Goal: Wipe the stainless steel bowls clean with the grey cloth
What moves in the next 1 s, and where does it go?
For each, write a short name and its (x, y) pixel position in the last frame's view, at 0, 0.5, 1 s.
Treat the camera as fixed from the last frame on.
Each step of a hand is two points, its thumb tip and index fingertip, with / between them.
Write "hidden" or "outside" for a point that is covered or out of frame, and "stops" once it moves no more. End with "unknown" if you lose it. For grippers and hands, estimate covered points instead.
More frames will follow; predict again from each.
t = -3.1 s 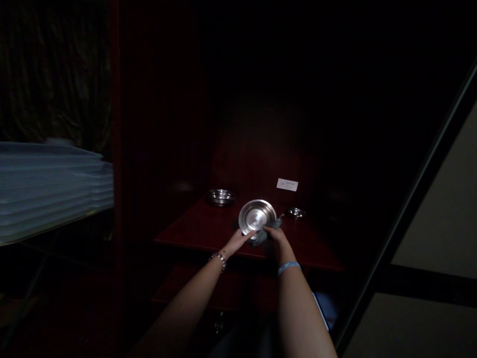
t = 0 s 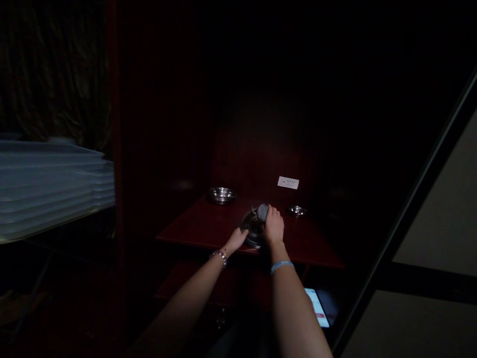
grey cloth: (262, 214) (250, 216) (252, 214)
right hand: (267, 221)/(268, 206) (245, 218)/(241, 215) (248, 219)/(244, 211)

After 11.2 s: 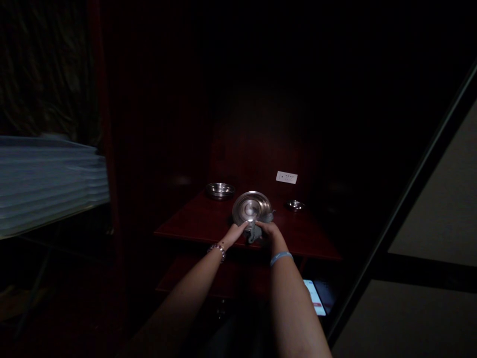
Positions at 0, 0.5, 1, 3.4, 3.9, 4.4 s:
stainless steel bowl: (251, 210) (261, 221) (259, 215) (251, 214) (253, 216) (254, 218)
grey cloth: (258, 229) (272, 226) (275, 212) (290, 216) (279, 212) (273, 208)
left hand: (250, 222)/(253, 222) (251, 231)/(254, 227) (255, 222)/(256, 221) (247, 223)/(248, 226) unknown
right hand: (255, 224)/(256, 226) (269, 223)/(275, 224) (270, 213)/(275, 216) (294, 213)/(292, 225) (277, 214)/(278, 213) (269, 212)/(272, 206)

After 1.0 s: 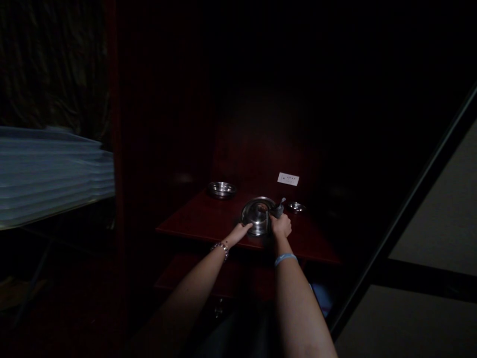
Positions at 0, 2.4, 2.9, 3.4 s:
grey cloth: (276, 214) (291, 218) (281, 214) (274, 209)
right hand: (271, 215)/(276, 217) (295, 215)/(293, 227) (279, 216)/(279, 215) (271, 213)/(273, 207)

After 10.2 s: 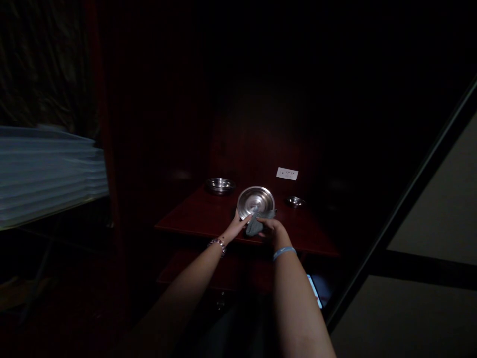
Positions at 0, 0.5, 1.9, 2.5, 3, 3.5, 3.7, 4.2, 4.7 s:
stainless steel bowl: (256, 205) (256, 211) (245, 204) (255, 192) (247, 216) (243, 215) (244, 217) (243, 219) (245, 220)
grey cloth: hidden (267, 219) (240, 220) (266, 193) (269, 215) (262, 201) (260, 201) (254, 204) (249, 201)
left hand: (252, 216)/(248, 208) (248, 217)/(243, 204) (236, 208)/(240, 208) (224, 206)/(233, 204) (234, 205)/(240, 206) unknown

